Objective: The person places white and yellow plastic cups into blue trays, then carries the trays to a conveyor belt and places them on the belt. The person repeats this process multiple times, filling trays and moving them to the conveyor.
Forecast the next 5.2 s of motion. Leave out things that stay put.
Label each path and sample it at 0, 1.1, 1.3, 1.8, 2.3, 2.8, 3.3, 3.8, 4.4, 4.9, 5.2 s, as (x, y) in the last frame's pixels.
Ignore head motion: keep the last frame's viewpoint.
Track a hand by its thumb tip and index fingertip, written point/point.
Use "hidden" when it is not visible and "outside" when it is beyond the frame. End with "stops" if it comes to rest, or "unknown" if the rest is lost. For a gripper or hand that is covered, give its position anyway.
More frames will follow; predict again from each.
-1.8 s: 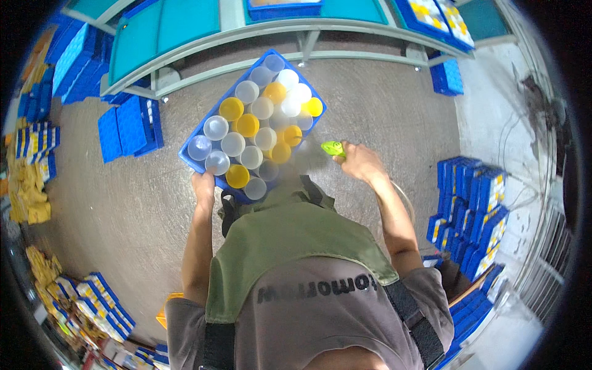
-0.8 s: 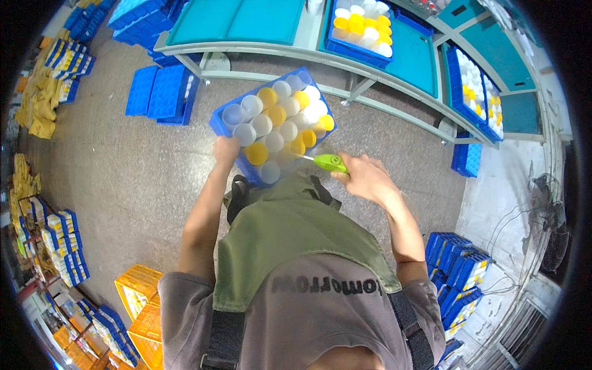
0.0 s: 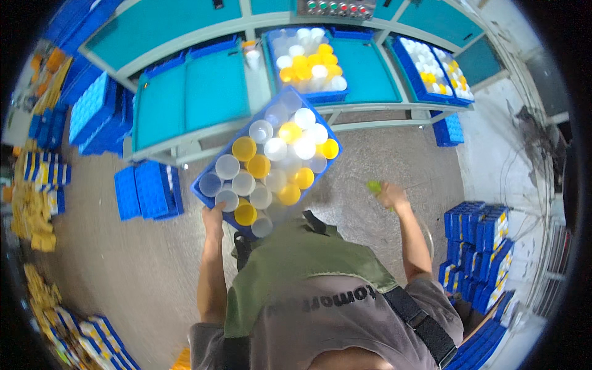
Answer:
blue tray filled with cups: (267, 162) (352, 77) (348, 68) (343, 66) hidden hidden hidden hidden hidden hidden hidden
green air blow gun: (376, 187) (391, 239) (384, 239) (401, 214) (374, 275) (387, 313) (387, 368) (430, 364) (485, 357) (478, 364) (478, 364)
left hand: (223, 203)/(222, 198) (356, 95)/(355, 103) (363, 91)/(357, 97) (357, 137)/(350, 140) (403, 158)/(398, 158) (418, 242)/(415, 240) (412, 292)/(409, 288) (417, 356)/(419, 355) (482, 354)/(486, 352) outside outside
right hand: (373, 191)/(381, 188) (391, 238)/(390, 244) (386, 235)/(381, 242) (402, 211)/(397, 217) (373, 276)/(367, 276) (386, 311)/(382, 316) (392, 361)/outside (434, 362)/(431, 366) outside outside outside

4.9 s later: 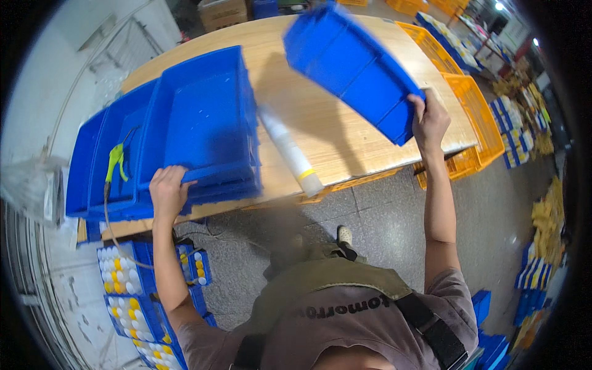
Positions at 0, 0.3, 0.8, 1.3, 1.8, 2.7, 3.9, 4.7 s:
blue plastic tray: (353, 74) (394, 124) (406, 139) (408, 134) (423, 129) stops
blue plastic tray: (197, 120) (271, 93) (311, 69) (365, 106) (365, 121) (414, 103) stops
stack of white cups with one yellow band: (290, 151) (290, 151) (290, 151) (290, 151) (274, 157) (451, 127) (448, 125) (455, 119)
left hand: (194, 181)/(187, 171) (260, 162)/(265, 155) (285, 83)/(285, 85) (361, 154)/(357, 146) (269, 136)/(251, 122) (449, 98)/(455, 108) (442, 100)/(446, 111) (447, 102)/(450, 112)
right hand: (406, 91)/(416, 96) (411, 162)/(424, 157) (436, 181)/(436, 178) (434, 177)/(434, 169) (396, 153)/(406, 139) (444, 106)/(433, 106) (434, 99)/(427, 105) (444, 101)/(434, 106)

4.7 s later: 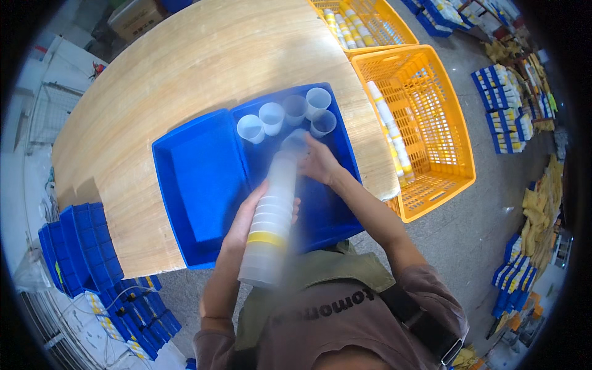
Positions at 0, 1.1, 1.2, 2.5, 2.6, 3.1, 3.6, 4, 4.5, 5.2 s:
stack of white cups with one yellow band: (273, 219) (289, 239) (290, 237) (280, 245) (283, 236) (274, 232) hidden hidden hidden hidden
long stack of white and yellow cups: hidden hidden hidden hidden hidden hidden hidden (407, 125) (378, 130) (395, 125)
left hand: (263, 180)/(288, 186) (280, 206)/(303, 215) (281, 206)/(302, 215) (282, 231)/(302, 234) (285, 227)/(301, 228) (291, 246)/(295, 237) (265, 203)/(284, 206) (305, 235)/(309, 232) (301, 286)/(299, 290) (309, 255)/(303, 259)
right hand: (302, 142)/(287, 149) (322, 164)/(301, 175) (316, 167)/(296, 180) (349, 166)/(325, 173) (333, 179)/(307, 193) (294, 205)/(279, 216) (321, 195)/(318, 185) (398, 166)/(390, 161) (398, 180)/(406, 173) (416, 181)/(414, 173)

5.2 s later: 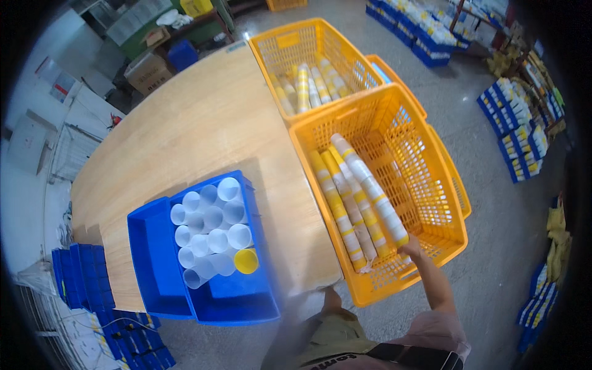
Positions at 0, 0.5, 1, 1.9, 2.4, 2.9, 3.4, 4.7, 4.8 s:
long stack of white and yellow cups: (371, 188) (258, 224) outside outside outside outside outside stops
translucent white cup: hidden hidden hidden hidden hidden hidden (209, 300) (192, 307) (192, 307)
left hand: (268, 324)/(267, 326) (187, 335)/(188, 332) (120, 327)/(124, 317) (198, 325)/(222, 326) (187, 330)/(206, 331) (181, 339)/(204, 340) (155, 340)/(181, 340) (167, 343)/(185, 339) (167, 347)/(185, 336)
right hand: (397, 251)/(397, 240) (354, 318)/(354, 289) outside (225, 301)/(219, 303) (230, 284)/(222, 289) (202, 309)/(199, 313) (219, 291)/(217, 295) (237, 313)/(229, 287) (243, 321)/(225, 296)

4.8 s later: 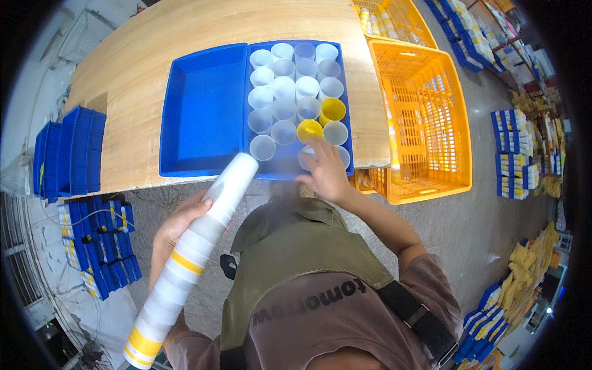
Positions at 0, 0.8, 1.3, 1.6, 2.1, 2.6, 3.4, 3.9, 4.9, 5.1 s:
long stack of white and yellow cups: (191, 259) (205, 266) (179, 263) (166, 207) (173, 169) (159, 158) (160, 153) (150, 154) (156, 154) (153, 158)
translucent white cup: hidden hidden hidden hidden hidden hidden (175, 76) (185, 93) (153, 61) (153, 61)
left hand: (209, 197)/(225, 192) (229, 229)/(233, 203) (172, 225)/(202, 211) (172, 124)/(197, 125) (178, 91)/(199, 97) (167, 95)/(189, 101) (178, 95)/(195, 106) (154, 108)/(174, 113) (153, 119)/(175, 124) (151, 121)/(174, 127)
right hand: (298, 182)/(298, 142) (256, 187)/(239, 169) (272, 162)/(270, 135) (226, 107)/(219, 119) (212, 76)/(204, 87) (205, 71)/(191, 90) (246, 75)/(225, 93) (209, 106)/(218, 99) (184, 93)/(181, 108) (173, 95)/(173, 108)

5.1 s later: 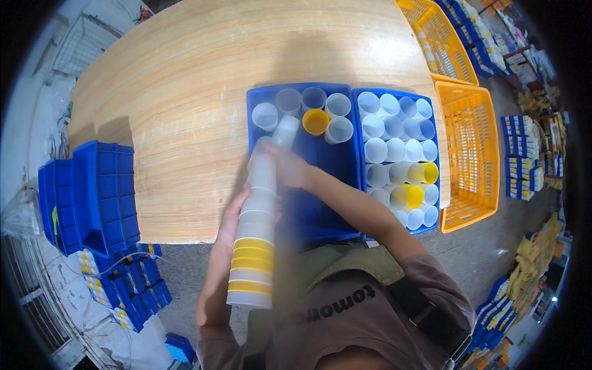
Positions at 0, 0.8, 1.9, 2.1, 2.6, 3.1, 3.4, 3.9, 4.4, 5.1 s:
long stack of white and yellow cups: (255, 231) (268, 223) (270, 225) (263, 231) (274, 227) (289, 217) (249, 220) (288, 201) (260, 203) (291, 246)
translucent white cup: (265, 148) (265, 131) stops
translucent white cup: hidden hidden hidden (288, 161) (291, 149) stops
translucent white cup: hidden hidden hidden hidden hidden (313, 177) (308, 185) (339, 183) (342, 179) (342, 179)
yellow plastic cup: hidden hidden hidden hidden hidden hidden hidden hidden (340, 199) (294, 177)
left hand: (242, 183)/(272, 188) (258, 185)/(277, 190) (256, 201)/(282, 208) (250, 207)/(274, 212) (261, 222)/(283, 229) (268, 241)/(284, 215) (237, 231)/(231, 219) (264, 204)/(269, 188) (237, 209)/(238, 199) (263, 236)/(271, 229)
right hand: (261, 144)/(254, 156) (285, 151)/(305, 141) (296, 161)/(275, 178) (280, 181)/(274, 171) (288, 184)/(274, 195) (303, 192)/(289, 195) (285, 203)/(283, 197) (342, 198)/(341, 195) (329, 221)/(331, 214) (307, 248)/(299, 218)

